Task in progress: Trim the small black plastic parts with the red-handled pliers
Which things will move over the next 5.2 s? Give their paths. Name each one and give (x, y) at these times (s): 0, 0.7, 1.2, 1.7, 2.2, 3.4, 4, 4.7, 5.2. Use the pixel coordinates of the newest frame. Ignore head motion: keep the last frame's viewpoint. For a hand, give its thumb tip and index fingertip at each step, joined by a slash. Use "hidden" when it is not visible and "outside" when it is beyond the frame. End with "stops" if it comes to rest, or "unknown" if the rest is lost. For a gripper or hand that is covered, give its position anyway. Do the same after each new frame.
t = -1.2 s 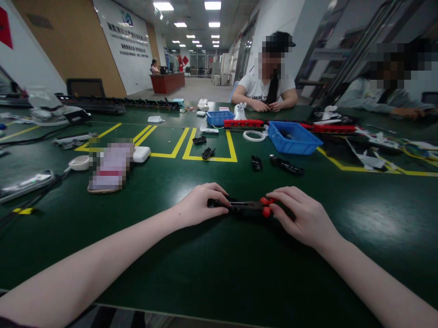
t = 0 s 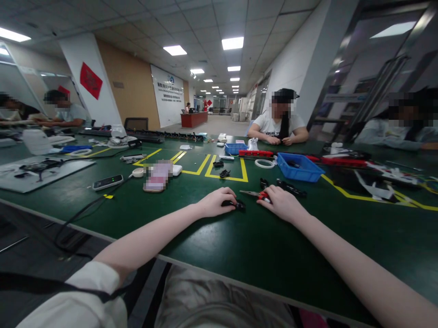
red-handled pliers: (261, 195) (257, 194) (254, 197) (257, 194) (251, 193) (239, 194) (237, 193) (259, 189) (256, 196)
left hand: (234, 209)/(236, 206) (234, 208)/(237, 206) (234, 207)/(237, 206) (234, 208)/(236, 203) (257, 200)/(258, 198) (249, 195)/(248, 193) (247, 195)/(245, 193) (241, 201)/(242, 187) (235, 207)/(240, 205)
right hand: (257, 199)/(264, 196) (251, 195)/(258, 194) (247, 200)/(255, 198) (249, 198)/(260, 192) (249, 193)/(251, 186) (244, 201)/(247, 179) (242, 201)/(245, 182) (263, 198)/(263, 179) (260, 203)/(261, 189)

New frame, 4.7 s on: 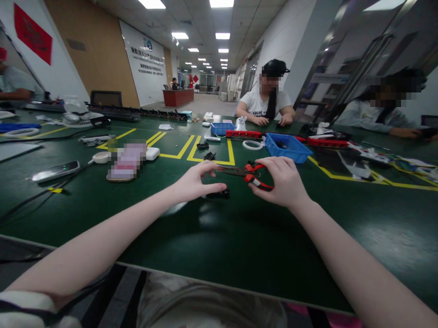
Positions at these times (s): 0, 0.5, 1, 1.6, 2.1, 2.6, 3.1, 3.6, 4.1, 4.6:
red-handled pliers: (248, 173) (243, 180) (242, 181) (241, 184) (241, 186) (241, 186) (241, 186) (241, 187) (242, 185) (246, 178)
small black plastic part: (218, 193) (216, 190) (213, 183) (211, 184) (212, 182) (212, 182) (212, 182) (212, 181) (215, 182) (216, 182)
left hand: (227, 188)/(228, 171) (220, 195)/(226, 191) (213, 186)/(216, 180) (213, 186)/(216, 185) (213, 185)/(215, 184) (215, 185)/(215, 185) (215, 185)/(215, 184) (215, 185)/(215, 184) (213, 183)/(219, 179) (213, 183)/(219, 179)
right hand: (252, 183)/(253, 161) (248, 188)/(249, 173) (247, 189)/(248, 175) (247, 192)/(248, 180) (247, 193)/(247, 183) (247, 193)/(246, 183) (247, 194)/(247, 183) (246, 194)/(246, 185) (246, 193)/(247, 185) (252, 186)/(248, 168)

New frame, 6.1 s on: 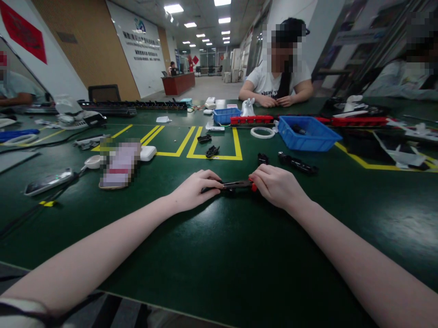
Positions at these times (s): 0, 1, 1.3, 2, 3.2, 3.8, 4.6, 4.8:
left hand: (218, 191)/(224, 190) (218, 193)/(225, 190) (219, 193)/(225, 191) (219, 194)/(225, 192) (218, 195)/(225, 193) (220, 197)/(226, 194) (224, 199)/(228, 194) (224, 199)/(228, 193)

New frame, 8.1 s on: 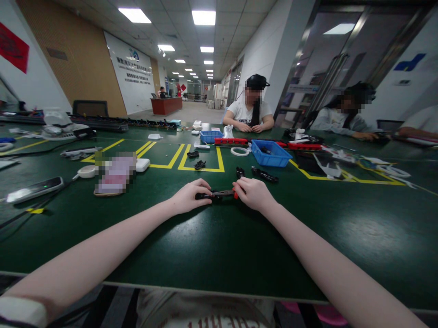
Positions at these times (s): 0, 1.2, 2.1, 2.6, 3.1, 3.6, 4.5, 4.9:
right hand: (234, 184)/(238, 192) (236, 183)/(240, 192) (235, 184)/(239, 192) (235, 185)/(237, 190) (237, 183)/(238, 188) (235, 184)/(237, 190) (231, 198)/(235, 193) (232, 195)/(237, 192)

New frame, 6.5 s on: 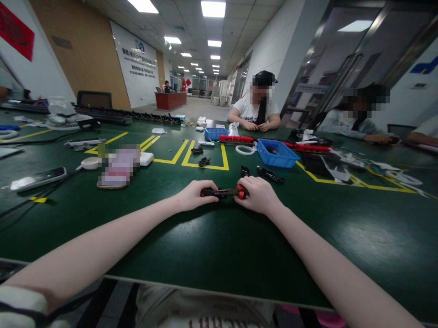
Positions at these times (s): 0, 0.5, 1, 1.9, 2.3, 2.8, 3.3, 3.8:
left hand: (218, 199)/(218, 195) (217, 198)/(216, 194) (217, 200)/(220, 188) (218, 197)/(227, 192) (218, 198)/(227, 194) (218, 197)/(227, 192) stops

